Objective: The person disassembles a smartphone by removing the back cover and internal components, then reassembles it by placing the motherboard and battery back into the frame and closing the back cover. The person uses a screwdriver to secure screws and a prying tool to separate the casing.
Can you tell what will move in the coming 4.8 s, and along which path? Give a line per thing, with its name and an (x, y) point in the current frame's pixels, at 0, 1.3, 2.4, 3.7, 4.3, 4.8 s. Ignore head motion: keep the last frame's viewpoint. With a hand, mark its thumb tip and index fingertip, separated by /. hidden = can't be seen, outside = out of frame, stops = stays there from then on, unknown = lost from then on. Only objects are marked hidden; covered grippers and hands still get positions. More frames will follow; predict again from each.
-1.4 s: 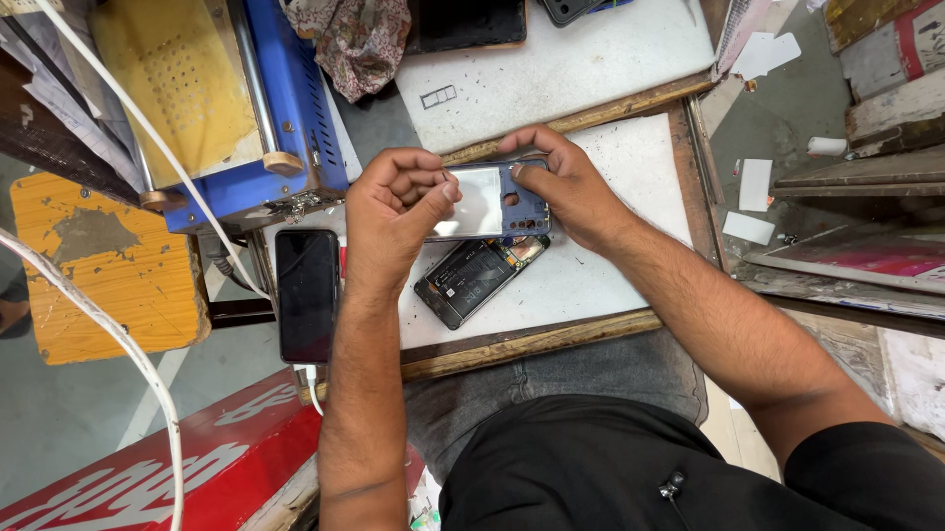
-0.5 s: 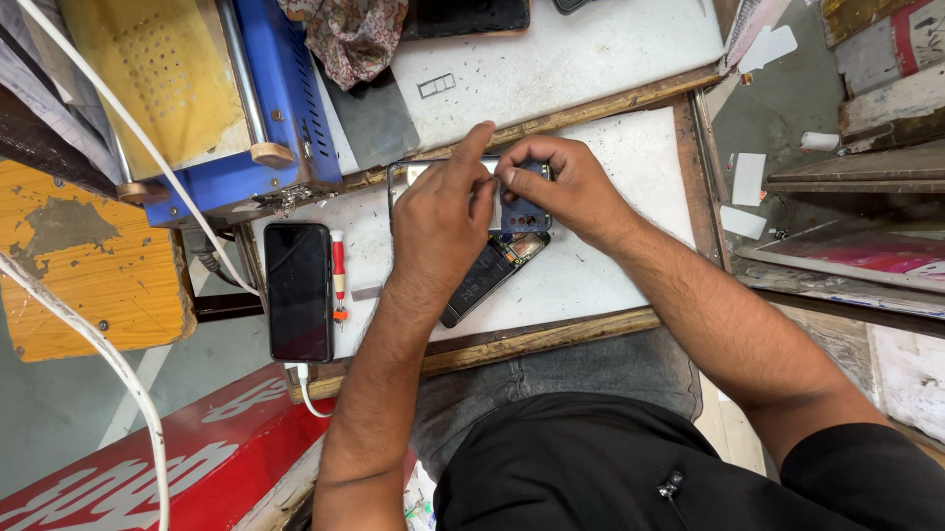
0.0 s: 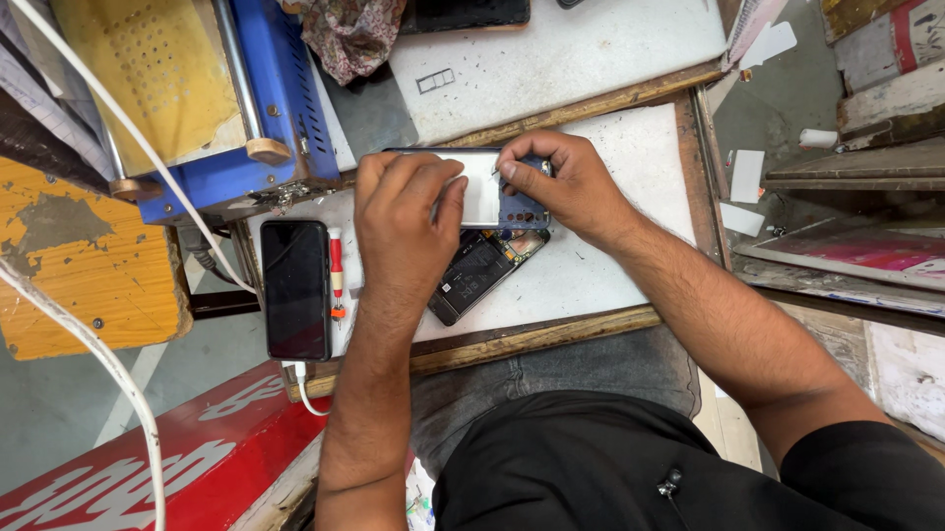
blue phone back frame with silver inner plate: (471, 190) (456, 220) (465, 237) (464, 260) (461, 269) (457, 271)
left hand: (463, 182)/(456, 166) (467, 191)/(457, 181) (472, 202)/(464, 192) (462, 220)/(465, 213) (467, 237)/(466, 216) (463, 234)/(464, 229)
right hand: (507, 168)/(501, 169) (494, 193)/(480, 158) (499, 201)/(479, 184) (486, 219)/(470, 202) (484, 222)/(466, 194) (481, 213)/(461, 183)

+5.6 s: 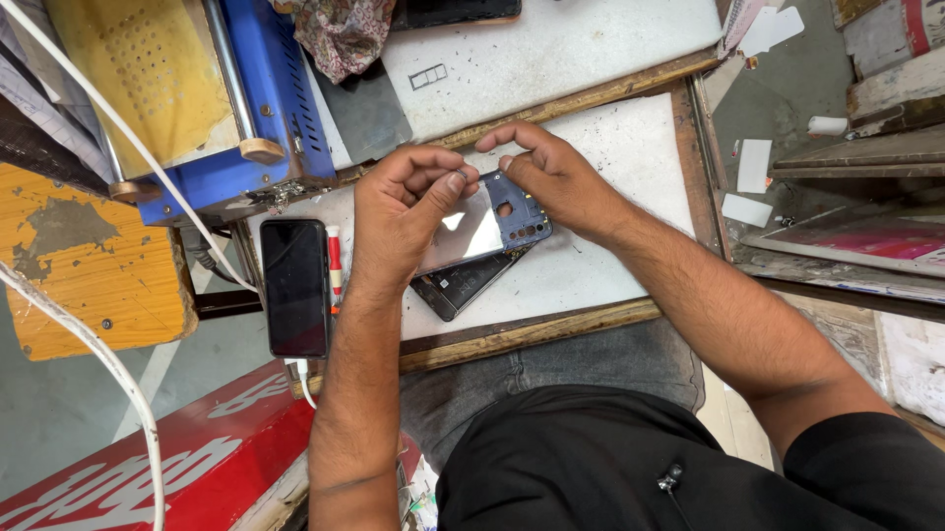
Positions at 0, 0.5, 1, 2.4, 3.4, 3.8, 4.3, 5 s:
blue phone back frame with silver inner plate: (474, 223) (472, 222) (469, 219) (454, 215) (461, 216) (464, 218) stops
left hand: (458, 178)/(458, 163) (468, 176)/(460, 167) (483, 173)/(474, 167) (472, 177)/(465, 171) (475, 180)/(468, 170) (456, 175)/(453, 161) (465, 180)/(459, 172) (463, 182)/(457, 178)
right hand: (504, 160)/(483, 149) (505, 160)/(484, 153) (494, 165)/(487, 168) (484, 177)/(480, 168) (487, 176)/(483, 161) (481, 173)/(485, 161) (478, 177)/(483, 165) (477, 179)/(483, 170)

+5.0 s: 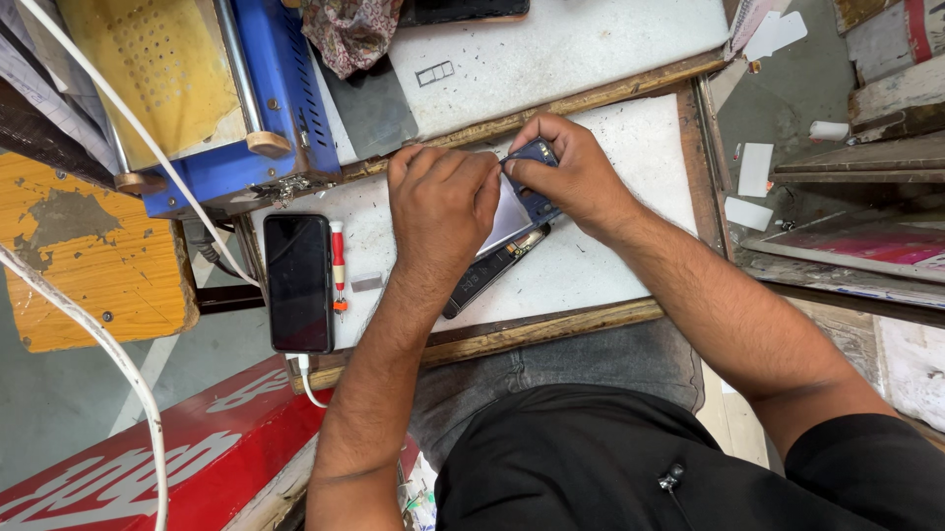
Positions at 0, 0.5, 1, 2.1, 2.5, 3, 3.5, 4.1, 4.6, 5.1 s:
left hand: (498, 167)/(491, 163) (496, 171)/(492, 170) (489, 176)/(489, 163) (497, 171)/(495, 164) (498, 167)/(493, 155) (488, 176)/(491, 164) (493, 178)/(491, 167) (490, 176)/(486, 169) (474, 187)/(480, 170) (475, 192)/(475, 171)

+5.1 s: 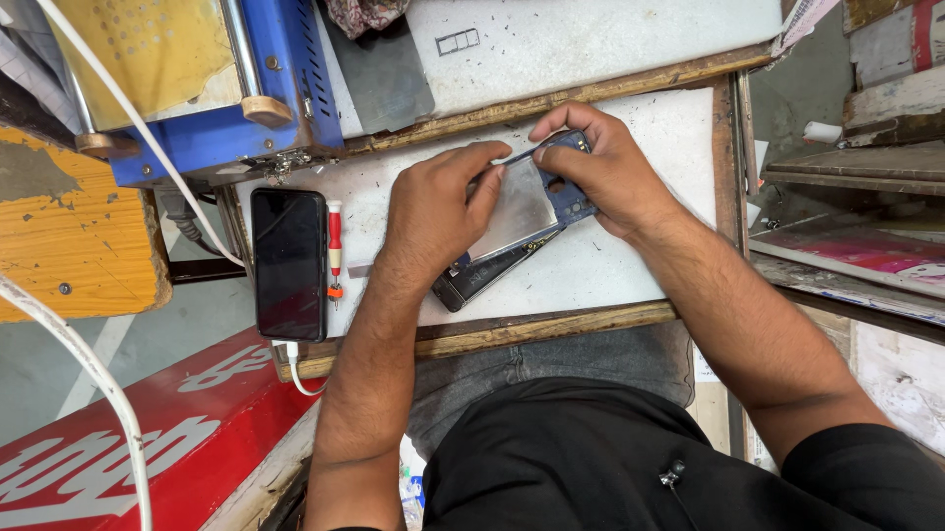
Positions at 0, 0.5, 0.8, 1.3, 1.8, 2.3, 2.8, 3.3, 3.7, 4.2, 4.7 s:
blue phone back frame with silver inner plate: (515, 205) (513, 193) (512, 196) (522, 182) (580, 182) (615, 176) (625, 171) (630, 171) (619, 182) (586, 201) (583, 202)
opened black phone with cracked screen: (483, 268) (483, 268) (483, 268) (483, 268) (483, 268) (489, 247) (491, 254) (498, 262) (470, 252) (460, 260) (463, 258)
left hand: (504, 173)/(505, 150) (493, 158)/(484, 159) (493, 158)/(482, 169) (490, 157)/(495, 149) (468, 160)/(466, 146) (487, 265)/(463, 217) (499, 227)/(469, 215) (515, 222)/(483, 237) (455, 219)/(451, 216) (489, 242)/(455, 207) (614, 284)/(576, 230)
right hand: (539, 153)/(536, 139) (566, 126)/(532, 98) (565, 127)/(530, 107) (612, 97)/(551, 74) (666, 84)/(594, 77) (724, 67)/(634, 59) (740, 67)/(651, 56) (752, 66)/(658, 53) (714, 60)/(628, 65) (646, 79)/(576, 98) (617, 84)/(558, 110)

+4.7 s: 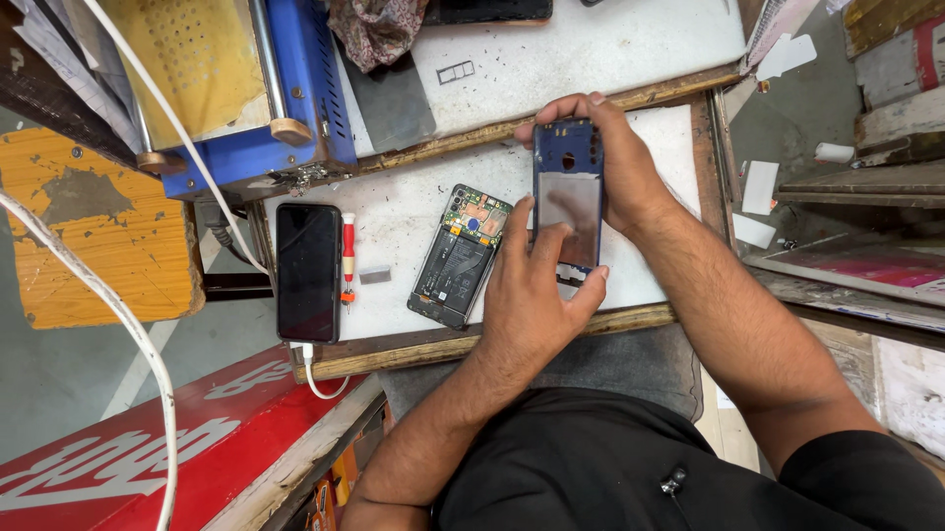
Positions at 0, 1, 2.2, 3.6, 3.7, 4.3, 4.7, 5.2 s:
left hand: (601, 277)/(563, 227) (544, 269)/(512, 235) (482, 289)/(442, 231) (424, 227)/(428, 225) (427, 228)/(431, 225) (467, 234)/(465, 216) (465, 213)/(467, 207) (487, 216)/(472, 208)
right hand: (594, 95)/(544, 121) (618, 89)/(588, 105) (541, 152)/(535, 137) (503, 220)/(478, 188) (505, 218)/(483, 191) (498, 228)/(495, 225) stops

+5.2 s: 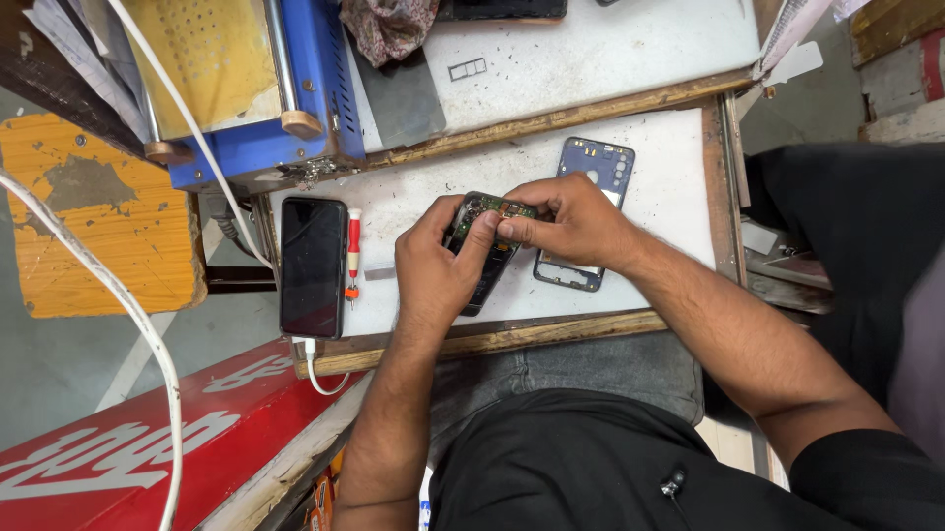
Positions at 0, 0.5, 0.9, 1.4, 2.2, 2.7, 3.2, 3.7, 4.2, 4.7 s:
blue phone back frame with silver inner plate: (585, 214) (585, 214) (585, 214) (585, 214) (585, 214) (585, 214) (585, 214) (582, 215) (577, 227) (565, 226)
opened black phone with cracked screen: (481, 252) (481, 257) (491, 284) (515, 294) (490, 248) (488, 221) (449, 234) stops
left hand: (494, 215)/(479, 206) (476, 215)/(484, 212) (481, 245)/(531, 219) (511, 267)/(520, 227) (495, 227)/(476, 188) (514, 250)/(490, 184) (486, 249)/(458, 201) (547, 253)/(539, 232) (523, 249)/(515, 239) (501, 222)/(509, 210)
right hand: (503, 231)/(500, 224) (509, 219)/(495, 201) (528, 236)/(508, 225) (537, 238)/(517, 224) (518, 221)/(496, 168) (535, 176)/(519, 134) (634, 91)/(613, 82) (607, 106)/(607, 108) (594, 130)/(610, 135) (584, 143)/(604, 153)

